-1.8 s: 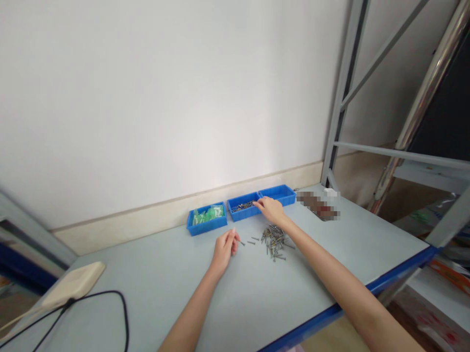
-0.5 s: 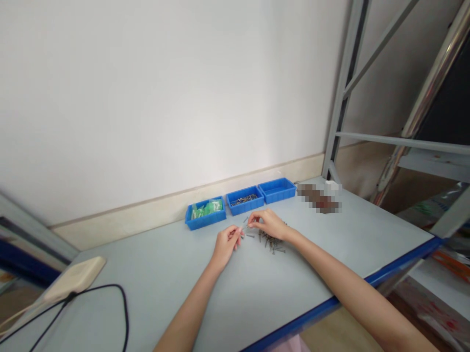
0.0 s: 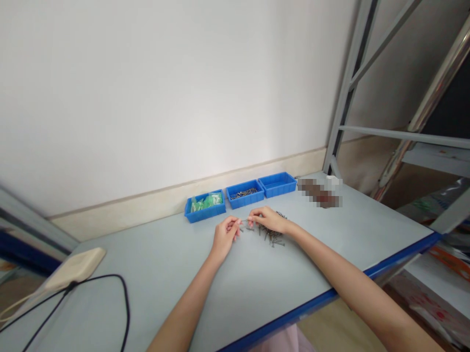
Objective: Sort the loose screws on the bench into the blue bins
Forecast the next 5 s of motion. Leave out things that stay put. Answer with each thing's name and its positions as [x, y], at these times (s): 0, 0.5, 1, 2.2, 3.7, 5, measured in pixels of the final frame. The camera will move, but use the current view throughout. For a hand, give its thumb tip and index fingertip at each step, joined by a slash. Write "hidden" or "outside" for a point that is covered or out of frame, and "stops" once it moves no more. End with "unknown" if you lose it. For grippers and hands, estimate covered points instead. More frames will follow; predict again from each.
left hand: [242, 221]/[241, 226] [241, 220]/[241, 230] [242, 220]/[241, 230] [233, 217]/[233, 230] [242, 220]/[240, 226] [242, 220]/[241, 225]
right hand: [249, 219]/[251, 228] [248, 217]/[252, 226] [247, 218]/[251, 225] [250, 184]/[253, 186] [247, 216]/[248, 220] [246, 216]/[248, 220]

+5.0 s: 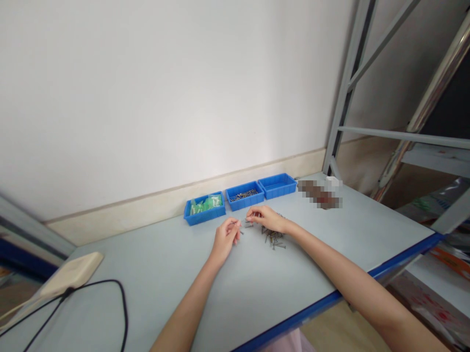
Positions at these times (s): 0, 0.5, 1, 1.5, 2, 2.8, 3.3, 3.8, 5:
gray metal screw: [244, 221] [245, 191] hidden hidden hidden hidden hidden hidden hidden
gray metal screw: hidden hidden [256, 229] [246, 222] [244, 221] [247, 211] hidden hidden hidden
gray metal screw: hidden hidden hidden hidden hidden hidden [259, 223] [243, 224] [243, 226]
left hand: [242, 223]/[241, 228] [237, 220]/[237, 234] [240, 221]/[240, 236] [243, 224]/[242, 235] [242, 223]/[240, 229] [239, 221]/[236, 239] [241, 222]/[238, 240] [242, 225]/[241, 233] [238, 220]/[237, 237]
right hand: [246, 218]/[248, 222] [248, 186]/[250, 198] [260, 228]/[260, 226] [248, 223]/[249, 223] [249, 221]/[248, 224] [247, 206]/[253, 216] [264, 225]/[262, 221] [245, 224]/[245, 224] [246, 226]/[255, 233]

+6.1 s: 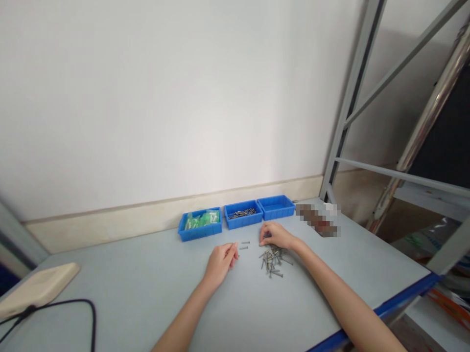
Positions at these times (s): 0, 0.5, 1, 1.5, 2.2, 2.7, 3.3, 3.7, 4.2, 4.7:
gray metal screw: [261, 243] [242, 248] [243, 246] [242, 244] [242, 244] [243, 245] hidden hidden hidden hidden
gray metal screw: hidden hidden hidden hidden hidden hidden hidden hidden [264, 256] [250, 248]
left hand: [239, 243]/[237, 260] [243, 247]/[241, 256] [241, 245]/[239, 249] [240, 243]/[238, 253] [241, 245]/[239, 256] [240, 245]/[238, 256] [233, 239]/[234, 256] [234, 240]/[234, 256] [238, 244]/[238, 260] [246, 252]/[246, 256]
right hand: [260, 245]/[262, 243] [243, 250]/[244, 248] [249, 245]/[249, 251] [246, 247]/[246, 252] [246, 246]/[246, 249] [247, 248]/[248, 253] [258, 207]/[259, 206] [264, 256]/[265, 256] [266, 255]/[266, 253] [254, 247]/[255, 249]

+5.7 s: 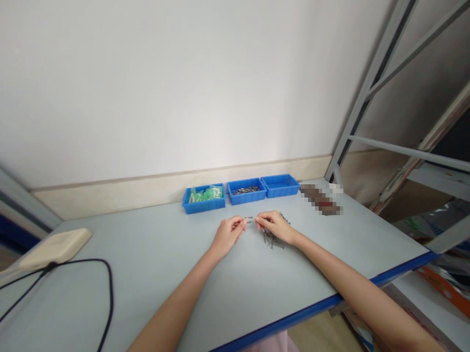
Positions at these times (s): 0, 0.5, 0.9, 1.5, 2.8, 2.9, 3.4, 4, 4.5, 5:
gray metal screw: hidden hidden hidden hidden [248, 223] [248, 221] [246, 218] [247, 217] [251, 180] hidden
left hand: [248, 220]/[243, 233] [249, 221]/[243, 233] [247, 220]/[244, 234] [240, 216]/[238, 230] [248, 224]/[246, 233] [247, 223]/[245, 231] [246, 219]/[243, 225] [245, 217]/[241, 226] [234, 211]/[237, 221] [240, 215]/[241, 227]
right hand: [255, 219]/[259, 231] [255, 219]/[260, 233] [254, 226]/[259, 237] [260, 215]/[255, 208] [250, 224]/[250, 223] [250, 222]/[249, 221] [251, 218]/[248, 223] [251, 218]/[250, 225] [251, 180]/[254, 187] [268, 228]/[267, 228]

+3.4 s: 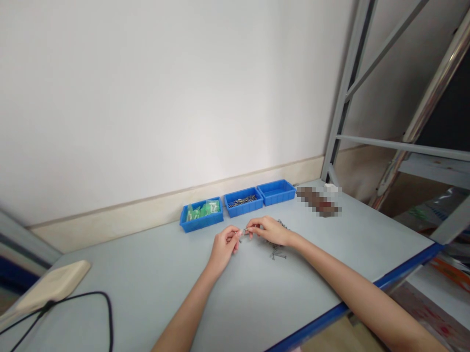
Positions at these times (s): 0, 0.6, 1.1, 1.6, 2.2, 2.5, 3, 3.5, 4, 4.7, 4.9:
gray metal screw: [244, 231] [244, 230] [246, 190] hidden hidden hidden hidden hidden hidden hidden hidden
gray metal screw: hidden hidden hidden [265, 237] [249, 234] [248, 234] [248, 230] [247, 231] [244, 221] hidden hidden
left hand: [244, 232]/[242, 238] [242, 230]/[240, 240] [231, 225]/[236, 234] [238, 228]/[241, 240] [249, 237]/[247, 245] [248, 236]/[246, 243] [244, 232]/[243, 242] [243, 231]/[242, 243] [238, 227]/[240, 240] [241, 230]/[241, 243] [242, 231]/[242, 243]
right hand: [248, 230]/[247, 235] [248, 230]/[249, 237] [246, 191]/[250, 197] [268, 238]/[267, 237] [252, 233]/[252, 233] [252, 232]/[253, 237] [251, 230]/[253, 238] [251, 230]/[253, 238] [248, 217]/[248, 224] [278, 242]/[273, 238] [271, 239]/[268, 239]

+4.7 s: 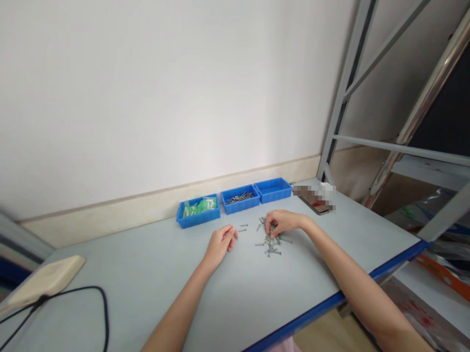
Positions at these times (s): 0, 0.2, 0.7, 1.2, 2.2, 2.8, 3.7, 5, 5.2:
gray metal screw: hidden hidden [257, 233] [247, 230] [244, 228] [244, 228] [233, 199] hidden hidden
right hand: [273, 239]/[268, 235] [266, 236]/[264, 235] [262, 234]/[256, 230] [251, 229]/[250, 229] [247, 229]/[253, 236] [247, 227]/[250, 232] [237, 198]/[240, 209] [242, 227]/[244, 225] [243, 225]/[245, 225]

